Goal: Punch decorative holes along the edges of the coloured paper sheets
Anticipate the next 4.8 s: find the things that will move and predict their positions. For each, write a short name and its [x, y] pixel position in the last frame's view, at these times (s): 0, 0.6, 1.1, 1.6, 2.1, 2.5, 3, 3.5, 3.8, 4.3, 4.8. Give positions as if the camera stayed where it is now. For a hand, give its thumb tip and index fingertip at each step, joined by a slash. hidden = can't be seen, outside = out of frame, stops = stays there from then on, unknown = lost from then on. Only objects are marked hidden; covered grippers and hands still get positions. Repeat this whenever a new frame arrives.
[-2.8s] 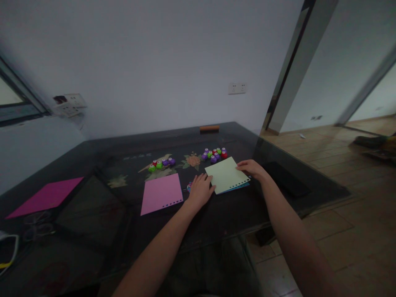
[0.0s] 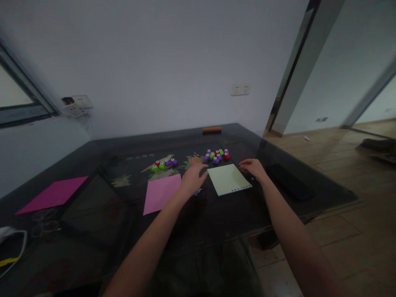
light pink paper sheet: [162, 192] [162, 192] [162, 192] [164, 193] [164, 192] [163, 192] [164, 179] [167, 169] [168, 164] [181, 169] [184, 171]
left hand: [205, 173]/[207, 167] [157, 176]/[159, 175] [159, 191]/[157, 177] [159, 193]/[158, 178] [159, 193]/[158, 178] [159, 189]/[156, 175] [153, 173]/[155, 170] [160, 176]/[160, 181] [163, 174]/[164, 180] [173, 179]/[173, 189] [175, 181]/[173, 191]
right hand: [241, 167]/[240, 165] [211, 163]/[209, 163] [172, 188]/[174, 176] [171, 191]/[173, 177] [178, 178]/[174, 173] [178, 174]/[175, 173] [181, 165]/[180, 163] [185, 156]/[184, 156] [185, 174]/[187, 176] [193, 180]/[194, 180] [193, 182]/[192, 178]

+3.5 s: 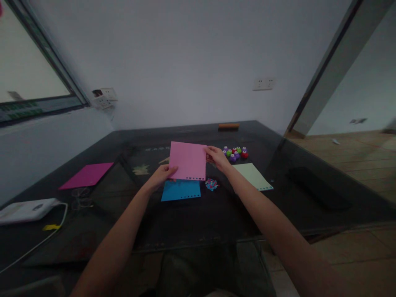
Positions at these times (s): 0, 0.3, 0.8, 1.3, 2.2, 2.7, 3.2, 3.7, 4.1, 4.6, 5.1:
light pink paper sheet: [187, 161] [189, 156] [202, 162] [205, 164] [209, 161] [217, 154] [218, 153] [217, 154] [216, 155] [225, 146] [224, 146]
small green craft punch: [172, 161] [172, 161] [172, 161] [172, 161] [172, 161] [172, 161] [172, 161] [170, 160] [172, 156] [199, 165] [209, 171]
left hand: [178, 167]/[178, 173] [182, 166]/[182, 172] [192, 172]/[191, 181] [193, 173]/[191, 183] [190, 170]/[190, 180] [181, 165]/[182, 169] [172, 161]/[169, 157] [174, 163]/[171, 159] [176, 156]/[171, 154] [196, 160]/[199, 158] [212, 175]/[211, 169]
right hand: [204, 150]/[203, 150] [204, 167]/[205, 170] [212, 174]/[212, 174] [212, 177]/[210, 172] [214, 172]/[213, 170] [220, 166]/[219, 161] [220, 165]/[220, 160] [219, 166]/[219, 162] [219, 166]/[218, 163] [224, 160]/[225, 156] [224, 160]/[224, 155]

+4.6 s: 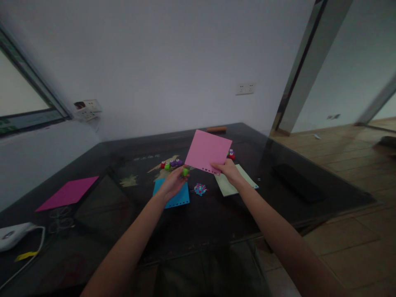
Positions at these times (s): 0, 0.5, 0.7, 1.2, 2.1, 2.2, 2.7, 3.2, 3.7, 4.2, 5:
light pink paper sheet: [208, 152] [207, 151] [207, 150] [204, 153] [203, 154] stops
small green craft punch: [185, 172] [192, 178] stops
left hand: [183, 167]/[186, 164] [197, 181]/[198, 175] [199, 181]/[199, 175] [199, 181]/[199, 176] [198, 179]/[197, 174] stops
right hand: [210, 165]/[211, 160] [210, 165]/[210, 160] [209, 165]/[209, 159] [206, 167]/[207, 162] [206, 168]/[207, 165] [205, 168]/[206, 167] [204, 169]/[204, 165] stops

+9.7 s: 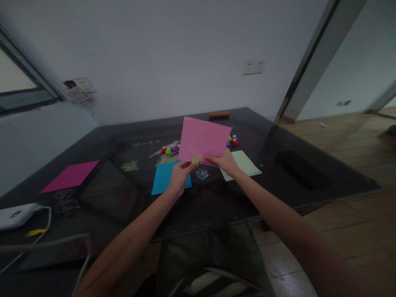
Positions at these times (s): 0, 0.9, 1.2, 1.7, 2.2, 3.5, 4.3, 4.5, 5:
light pink paper sheet: [204, 140] [203, 141] [204, 140] [209, 137] [211, 136] [226, 126] [249, 127] stops
small green craft punch: [196, 161] [196, 161] [197, 161] [199, 163] [201, 172] [196, 165] [205, 146] [208, 145] [217, 146]
left hand: [198, 163]/[198, 160] [198, 162]/[199, 160] [199, 163]/[199, 159] [202, 166]/[201, 160] [202, 178]/[207, 165] [197, 171]/[199, 163] [209, 150]/[208, 144] [211, 148]/[209, 143] [222, 150]/[220, 148]
right hand: [206, 157]/[208, 144] [206, 157]/[208, 143] [206, 156]/[209, 144] [209, 152]/[212, 143] [211, 151]/[214, 143] [224, 140]/[227, 136] [247, 140]/[250, 135] stops

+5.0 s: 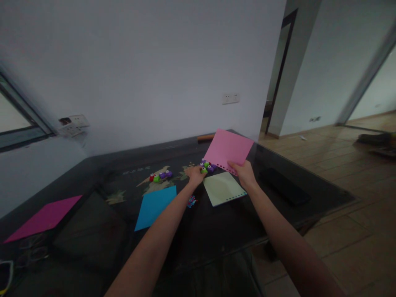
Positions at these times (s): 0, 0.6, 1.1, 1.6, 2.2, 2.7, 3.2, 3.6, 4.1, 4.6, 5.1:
light pink paper sheet: [227, 151] [225, 153] [213, 165] [210, 169] [215, 174] [224, 184] [223, 185] [223, 188] stops
left hand: [208, 173]/[206, 172] [200, 171]/[200, 167] [194, 172]/[198, 173] [197, 177]/[198, 176] [201, 181]/[196, 168] [201, 188]/[206, 185] [211, 195]/[210, 187] [211, 197]/[210, 190] stops
right hand: [228, 163]/[230, 158] [227, 164]/[228, 160] [218, 175]/[217, 169] [223, 166]/[223, 164] [228, 166]/[228, 163] [234, 174]/[232, 171] stops

